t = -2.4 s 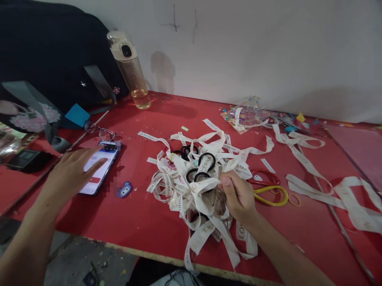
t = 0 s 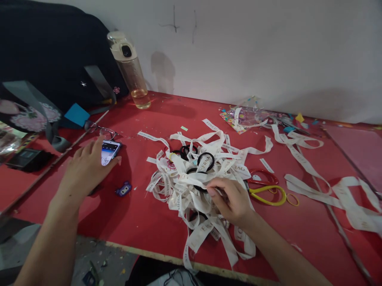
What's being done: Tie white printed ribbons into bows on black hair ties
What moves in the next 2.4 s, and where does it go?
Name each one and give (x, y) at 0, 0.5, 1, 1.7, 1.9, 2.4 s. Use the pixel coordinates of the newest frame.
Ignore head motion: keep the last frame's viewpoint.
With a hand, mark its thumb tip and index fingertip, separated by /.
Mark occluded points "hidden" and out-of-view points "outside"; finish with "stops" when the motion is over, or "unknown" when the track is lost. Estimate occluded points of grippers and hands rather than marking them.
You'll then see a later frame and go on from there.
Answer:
white ribbon with gold lettering: (197, 183) (212, 191) (215, 168) (211, 199) (204, 207) (205, 209)
left hand: (120, 154)/(105, 136) (207, 204)/(203, 208) (205, 180)/(200, 199) (193, 209)/(202, 213) (137, 183)/(145, 176) (96, 178)/(94, 159)
right hand: (210, 188)/(207, 188) (225, 182)/(223, 181) (225, 167)/(233, 150) (216, 185)/(206, 181) (222, 179)/(214, 174) (220, 181)/(211, 175)

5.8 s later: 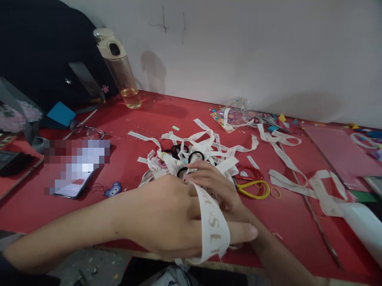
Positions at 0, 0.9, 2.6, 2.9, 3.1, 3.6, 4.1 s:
white ribbon with gold lettering: (212, 222) (232, 207) (201, 192) (203, 180) (195, 176) (189, 169) (214, 201)
left hand: (227, 248)/(252, 234) (240, 233)/(246, 250) (224, 209)/(238, 214) (237, 178)/(246, 238) (225, 154)/(241, 228) (230, 158)/(223, 213) (255, 246)/outside
right hand: (201, 196)/(190, 181) (219, 167)/(218, 168) unknown

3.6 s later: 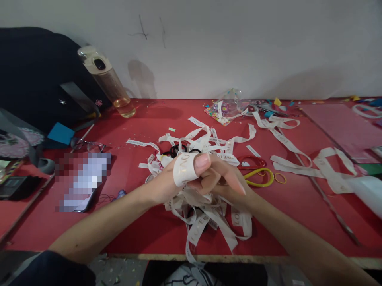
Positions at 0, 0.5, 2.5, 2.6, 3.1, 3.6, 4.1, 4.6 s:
white ribbon with gold lettering: (185, 168) (214, 196) (214, 203) (217, 204) (207, 179) (196, 166) (191, 176) (206, 167)
left hand: (215, 152)/(220, 205) (251, 233)/outside (249, 240)/(272, 225) (257, 250)/(267, 215) (227, 194)/(234, 160) (214, 173)/(223, 138) (206, 163)/(209, 150) (230, 153)/(237, 148)
right hand: (199, 179)/(197, 171) (217, 152)/(209, 149) unknown

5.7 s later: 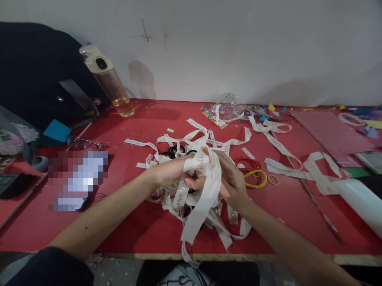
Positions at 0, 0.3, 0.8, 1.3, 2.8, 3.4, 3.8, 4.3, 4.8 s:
white ribbon with gold lettering: (207, 179) (206, 169) (210, 175) (207, 172) (205, 168) (190, 154) (191, 155) (190, 154) (204, 156)
left hand: (216, 159)/(188, 180) (219, 179)/(192, 190) (205, 175)/(198, 182) (202, 172)/(198, 179) (225, 169)/(217, 188) (197, 133)/(228, 156) (204, 136)/(221, 167) (205, 137)/(220, 169) (220, 157)/(220, 166)
right hand: (212, 170)/(203, 154) (218, 153)/(212, 149) (224, 174)/(209, 160) (210, 166)/(208, 165) (212, 165)/(205, 161) (208, 164)/(203, 165) (197, 174)/(198, 160) (208, 165)/(206, 155) (211, 170)/(212, 166)

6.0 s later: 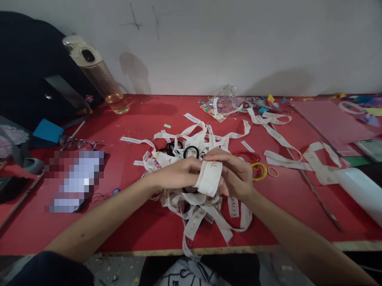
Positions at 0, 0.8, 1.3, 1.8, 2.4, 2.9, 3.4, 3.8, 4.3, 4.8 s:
white ribbon with gold lettering: (209, 177) (188, 163) (190, 151) (198, 161) (197, 164) (202, 169) (208, 176) (201, 167) (199, 168) (201, 163)
left hand: (226, 188)/(221, 199) (204, 148)/(233, 161) (194, 127)/(219, 133) (221, 155)/(227, 131) (221, 152)/(227, 130) (228, 169)/(230, 141) (235, 181)/(242, 151) (228, 169)/(228, 140) (221, 171)/(221, 147) (203, 169)/(205, 173)
right hand: (219, 167)/(206, 161) (212, 158)/(206, 157) (208, 165)/(209, 165) (195, 194)/(187, 180) (202, 202)/(189, 185) (194, 197)/(182, 187) (196, 208)/(192, 208) (197, 206)/(188, 192) (202, 209)/(192, 190) (206, 174)/(197, 163)

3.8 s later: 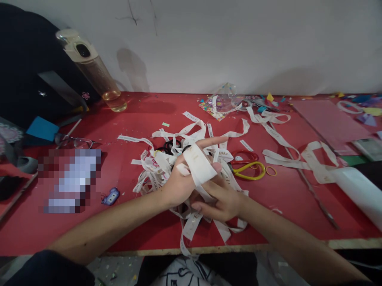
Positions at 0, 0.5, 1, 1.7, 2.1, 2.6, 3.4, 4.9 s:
white ribbon with gold lettering: (199, 167) (198, 168) (200, 163) (200, 166) (205, 170) (210, 172) (207, 168) (202, 167)
left hand: (227, 168)/(227, 139) (220, 170)/(220, 147) (201, 168)/(203, 173) (201, 170)/(197, 170) (199, 172)/(197, 169) (196, 172)/(196, 171) (203, 165)/(204, 165) (214, 167)/(220, 164)
right hand: (195, 206)/(186, 191) (200, 209)/(190, 190) (204, 174)/(196, 163) (201, 179)/(195, 178) (210, 178)/(214, 178) (219, 172)/(219, 169) (211, 165)/(206, 164) (214, 191)/(206, 188)

